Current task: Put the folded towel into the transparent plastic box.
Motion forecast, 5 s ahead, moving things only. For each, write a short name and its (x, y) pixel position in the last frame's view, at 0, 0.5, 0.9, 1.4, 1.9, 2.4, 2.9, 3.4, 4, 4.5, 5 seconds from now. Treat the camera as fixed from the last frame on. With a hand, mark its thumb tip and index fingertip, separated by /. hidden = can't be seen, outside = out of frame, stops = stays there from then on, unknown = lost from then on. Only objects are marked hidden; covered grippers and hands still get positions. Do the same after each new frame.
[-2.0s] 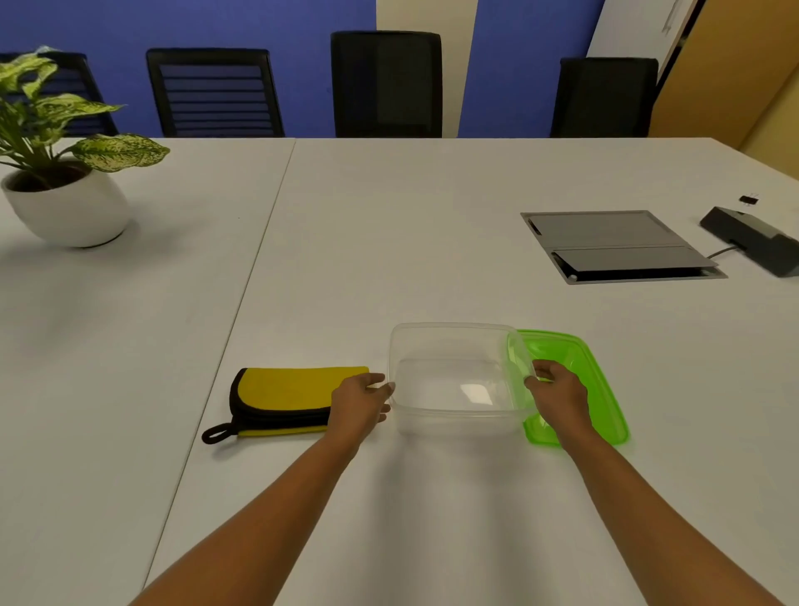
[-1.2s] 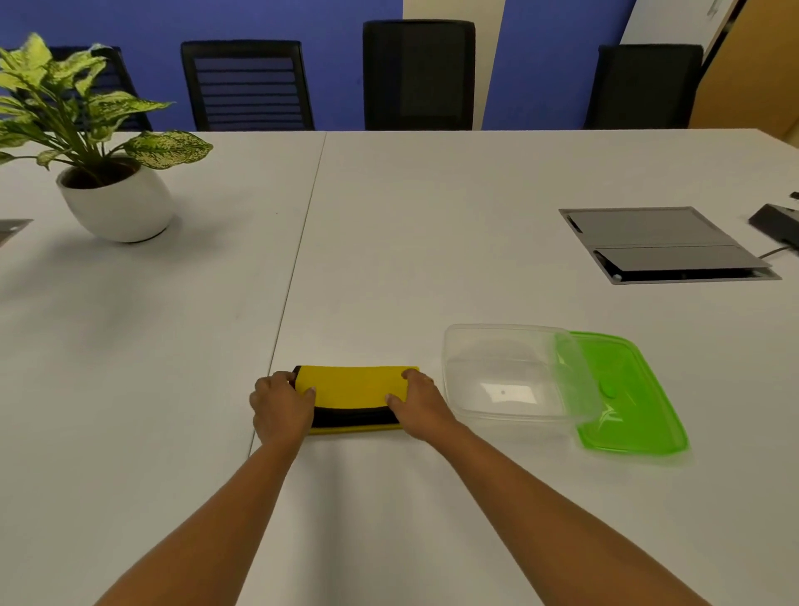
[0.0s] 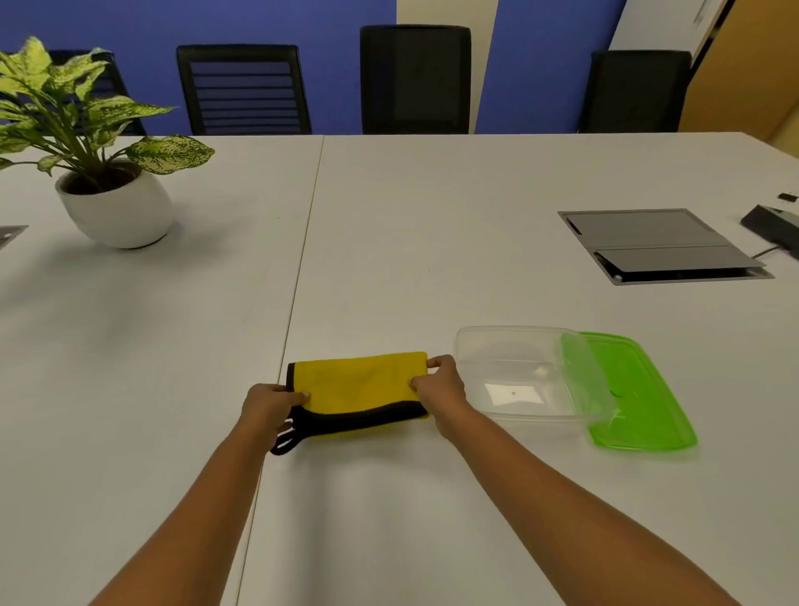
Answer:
folded yellow towel with black trim: (360, 392) (462, 343) (526, 356) (483, 373) (506, 376) (496, 385) (491, 389) (486, 393) stops
left hand: (308, 401)/(294, 399) (411, 345)/(398, 342) (484, 345)/(455, 334) (439, 359)/(411, 343) (461, 383)/(438, 346) (447, 372)/(441, 360) (462, 398)/(470, 356) (465, 412)/(461, 366) (486, 399)/(473, 363) (492, 404)/(470, 368) (492, 407)/(470, 370)
right hand: (418, 383)/(426, 365) (518, 333)/(527, 317) (577, 355)/(589, 346) (531, 378)/(547, 366) (556, 368)/(570, 352) (557, 388)/(545, 368) (521, 404)/(502, 366) (521, 411)/(499, 370) (487, 400)/(492, 366) (488, 406)/(490, 372) (488, 411)/(489, 375)

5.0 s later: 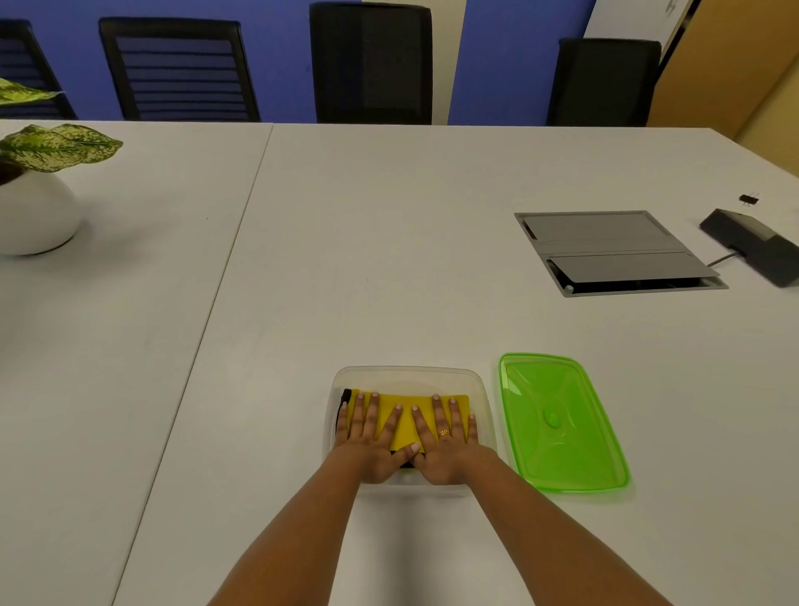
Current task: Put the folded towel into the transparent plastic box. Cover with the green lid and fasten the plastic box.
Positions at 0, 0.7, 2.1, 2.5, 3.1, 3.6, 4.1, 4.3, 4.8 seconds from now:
green plastic lid: (561, 421) (561, 421) (514, 337) (411, 352) (397, 369) (405, 425) (408, 421) stops
left hand: (412, 445)/(395, 399) (398, 431)/(386, 416) (368, 415)/(360, 385) (348, 353)/(319, 299) (304, 345)/(307, 324) (328, 397)/(330, 388) (339, 393)/(329, 385) (342, 385)/(330, 380) (329, 389)/(324, 385)
right hand: (409, 448)/(417, 404) (431, 403)/(426, 396) (518, 373)/(517, 358) (459, 350)/(451, 330) (480, 356)/(487, 333) (481, 405)/(495, 394) (479, 399)/(493, 396) (476, 397)/(490, 398) (476, 393)/(484, 388)

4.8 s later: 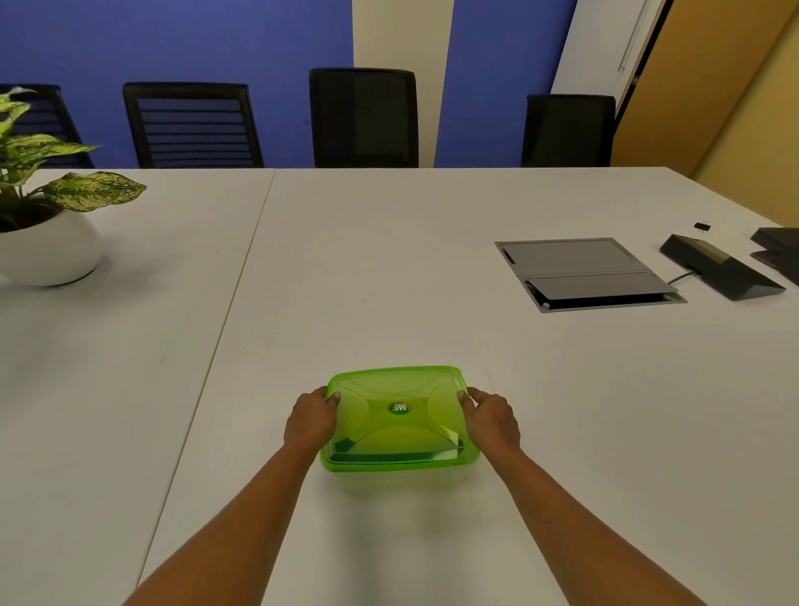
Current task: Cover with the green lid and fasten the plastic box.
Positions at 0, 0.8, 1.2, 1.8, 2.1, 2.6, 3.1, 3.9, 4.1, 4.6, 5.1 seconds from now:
folded yellow towel with black trim: (397, 430) (397, 430) (397, 430) (397, 430) (397, 430) (397, 430) (397, 430) (397, 430) (397, 430) (397, 430) (365, 430)
transparent plastic box: (399, 432) (400, 432) (401, 434) (400, 437) (401, 435) (400, 437) (400, 439) (401, 440) (400, 441) (399, 440) (368, 430)
green plastic lid: (399, 416) (400, 416) (400, 418) (400, 421) (401, 420) (400, 422) (399, 424) (401, 426) (400, 427) (399, 426) (369, 416)
left hand: (333, 389)/(327, 389) (352, 400)/(331, 373) (357, 389)/(334, 375) (367, 398)/(338, 379) (364, 394)/(336, 400) (341, 404)/(314, 424) (340, 408)/(313, 431) (342, 408)/(316, 423) (341, 408)/(315, 422) (342, 410)/(314, 416) (435, 480)/(422, 437)
right hand: (461, 388)/(469, 387) (447, 389)/(458, 358) (438, 382)/(450, 368) (439, 383)/(452, 367) (439, 383)/(460, 373) (443, 385)/(477, 406) (445, 384)/(466, 410) (460, 395)/(468, 432) (462, 396)/(469, 435) (462, 396)/(467, 432) (429, 398)/(429, 429)

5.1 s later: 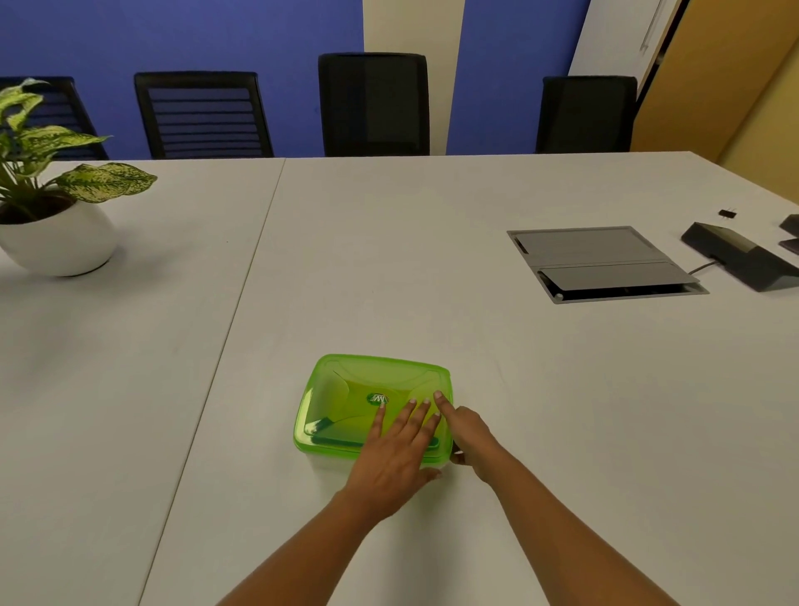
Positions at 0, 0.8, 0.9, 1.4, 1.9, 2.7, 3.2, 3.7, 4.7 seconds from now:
left hand: (442, 473)/(430, 429) (441, 471)/(433, 433) (441, 475)/(433, 436) (450, 463)/(433, 404) (445, 452)/(439, 386) (447, 458)/(434, 419) (447, 461)/(433, 424) (346, 397)/(322, 385) (338, 377)/(333, 350)
right hand: (437, 390)/(437, 421) (440, 396)/(440, 428) (439, 394)/(439, 425) (438, 408)/(443, 447) (436, 408)/(439, 453) (446, 419)/(438, 452) (447, 418)/(436, 448) (447, 420)/(437, 454) (388, 387)/(407, 348)

